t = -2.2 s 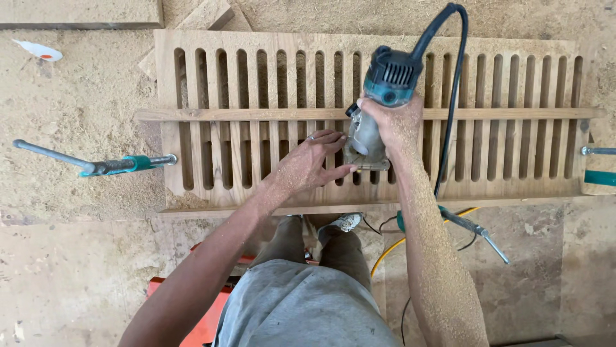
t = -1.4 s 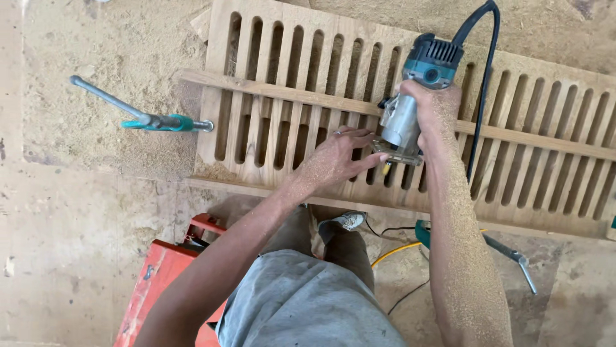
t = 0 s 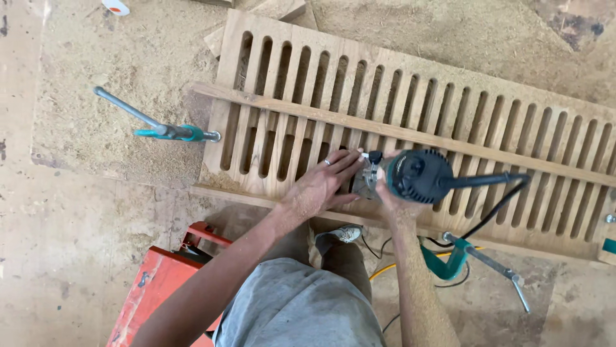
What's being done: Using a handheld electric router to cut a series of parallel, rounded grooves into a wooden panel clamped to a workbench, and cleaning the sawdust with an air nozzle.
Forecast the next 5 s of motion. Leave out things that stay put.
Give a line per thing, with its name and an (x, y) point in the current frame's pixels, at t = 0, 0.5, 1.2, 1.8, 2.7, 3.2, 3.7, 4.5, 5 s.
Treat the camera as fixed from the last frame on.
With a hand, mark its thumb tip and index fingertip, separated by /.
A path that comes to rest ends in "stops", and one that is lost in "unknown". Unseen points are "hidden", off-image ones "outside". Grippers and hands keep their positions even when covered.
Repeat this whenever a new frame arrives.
teal and silver corded trim router: (402, 176) (399, 184) (404, 164) (409, 159) (396, 208) (390, 208) (402, 171) (409, 165) (400, 203)
left hand: (360, 200)/(363, 160) (357, 196)/(364, 158) (359, 178)/(364, 147) (365, 176)/(369, 147) (355, 225)/(359, 191) (354, 227)/(355, 194) (353, 186)/(359, 160) (360, 183)/(366, 157) (355, 210)/(364, 172)
right hand: (365, 160)/(401, 144) (367, 175)/(396, 159) (365, 163)/(398, 143) (377, 162)/(412, 134) (360, 197)/(389, 184) (356, 199)/(388, 183) (369, 164)/(392, 149) (370, 159)/(399, 144) (370, 196)/(407, 183)

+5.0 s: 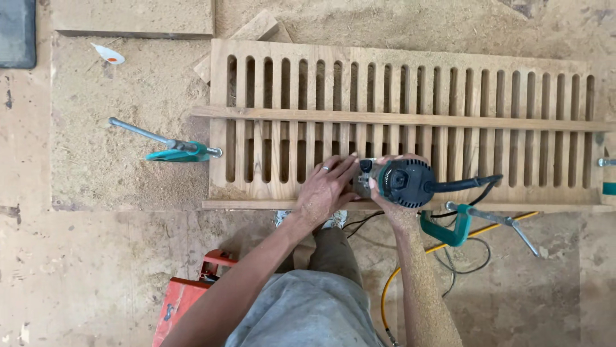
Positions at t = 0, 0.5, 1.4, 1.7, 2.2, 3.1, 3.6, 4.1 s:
teal and silver corded trim router: (396, 181) (398, 148) (396, 120) (395, 115) (375, 107) (375, 129) (375, 156) (378, 157)
left hand: (356, 198)/(358, 161) (363, 185)/(362, 145) (373, 171)/(363, 141) (371, 169)/(361, 143) (360, 161)/(349, 144) (349, 180)/(343, 147) (342, 189)/(339, 150) (340, 183)/(340, 147)
right hand: (366, 179)/(397, 158) (364, 142)/(390, 123) (372, 111)/(393, 103) (369, 103)/(389, 96) (350, 97)/(371, 89) (343, 123)/(368, 110) (361, 163)/(364, 142) (346, 155)/(356, 143)

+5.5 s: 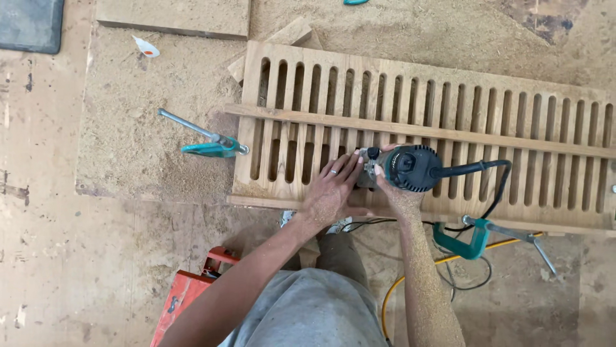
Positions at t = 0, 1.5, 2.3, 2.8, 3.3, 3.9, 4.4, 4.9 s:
teal and silver corded trim router: (401, 168) (393, 190) (402, 149) (398, 177) (406, 143) (409, 134) (395, 124) (386, 117)
left hand: (372, 215)/(362, 161) (355, 202)/(357, 176) (360, 172)/(364, 147) (361, 194)/(364, 165) (369, 185)/(370, 157) (372, 182)/(371, 159) (370, 174)/(364, 159) (359, 168)/(354, 151)
right hand: (375, 160)/(392, 145) (364, 182)/(382, 168) (371, 144)/(396, 121) (371, 174)/(398, 150) (387, 136)/(401, 125) (379, 123)/(401, 117) (375, 112)/(390, 107) (362, 107)/(380, 100)

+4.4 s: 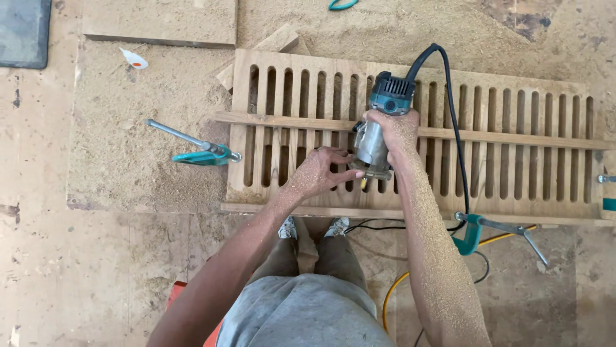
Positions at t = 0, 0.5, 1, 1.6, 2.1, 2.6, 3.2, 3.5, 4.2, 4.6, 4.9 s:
teal and silver corded trim router: (382, 123) (373, 118) (374, 117) (479, 106) outside (569, 245) (529, 188) (573, 196) (491, 152) (414, 122) (386, 123)
left hand: (360, 174)/(354, 159) (349, 169)/(344, 152) (348, 170)/(342, 153) (340, 177)/(337, 164) (341, 190)/(342, 175) (327, 193)/(326, 183) (410, 296)/(429, 289) (414, 305)/(424, 300) (365, 294)/(366, 281) (331, 216)/(336, 212) (342, 163)/(343, 153)
right hand: (362, 113)/(377, 107) (349, 108)/(366, 101) (345, 107)/(365, 101) (454, 86)/(473, 84) outside (581, 235)/(588, 210) (535, 166)/(537, 148) (575, 177)/(569, 160) (485, 135)/(498, 127) (393, 95)/(418, 98) (358, 108)/(375, 106)

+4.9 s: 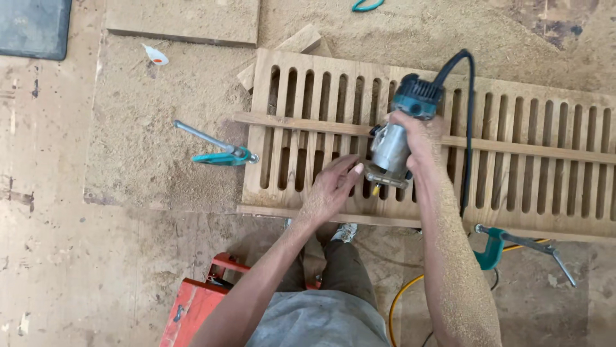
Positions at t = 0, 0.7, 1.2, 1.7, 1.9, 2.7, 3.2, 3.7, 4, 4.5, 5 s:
teal and silver corded trim router: (406, 128) (388, 121) (389, 122) (389, 127) (391, 127) (393, 146) (395, 161) (393, 169) (394, 170) (398, 163) (395, 152)
left hand: (360, 167)/(361, 157) (368, 167)/(356, 155) (367, 173)/(356, 156) (364, 179)/(355, 158) (364, 181)/(355, 157) (360, 193)/(355, 163) (359, 196)/(357, 166) (357, 195)/(357, 170) (356, 193)/(356, 170) (356, 185)/(358, 162) (356, 176)/(357, 152)
right hand: (379, 111)/(395, 110) (362, 111)/(376, 108) (365, 111)/(380, 107) (365, 117)/(381, 113) (365, 119)/(380, 114) (363, 142)/(388, 128) (361, 158)/(389, 140) (361, 165)/(374, 152) (361, 166)/(373, 153) (367, 158)/(378, 145) (359, 149)/(381, 129)

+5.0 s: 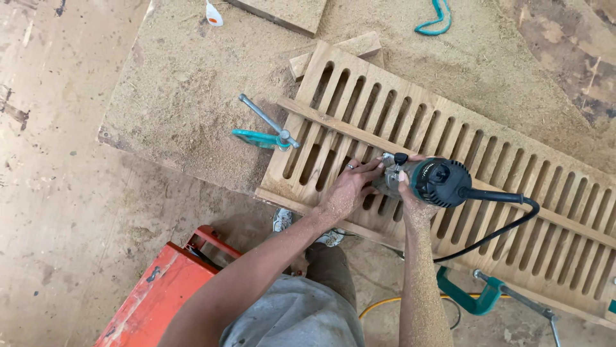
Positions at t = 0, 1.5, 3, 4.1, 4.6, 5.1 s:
teal and silver corded trim router: (428, 180) (411, 224) (424, 182) (426, 176) (436, 159) (437, 150)
left hand: (378, 191)/(386, 169) (359, 239)/(372, 205) (377, 197)/(387, 172) (381, 204)/(391, 171) (394, 199)/(395, 169) (397, 195)/(392, 172)
right hand: (398, 167)/(427, 155) (381, 216)/(410, 203) (409, 184)/(434, 167) (446, 171)/(438, 156) (411, 142)/(438, 140) (415, 131)/(437, 130)

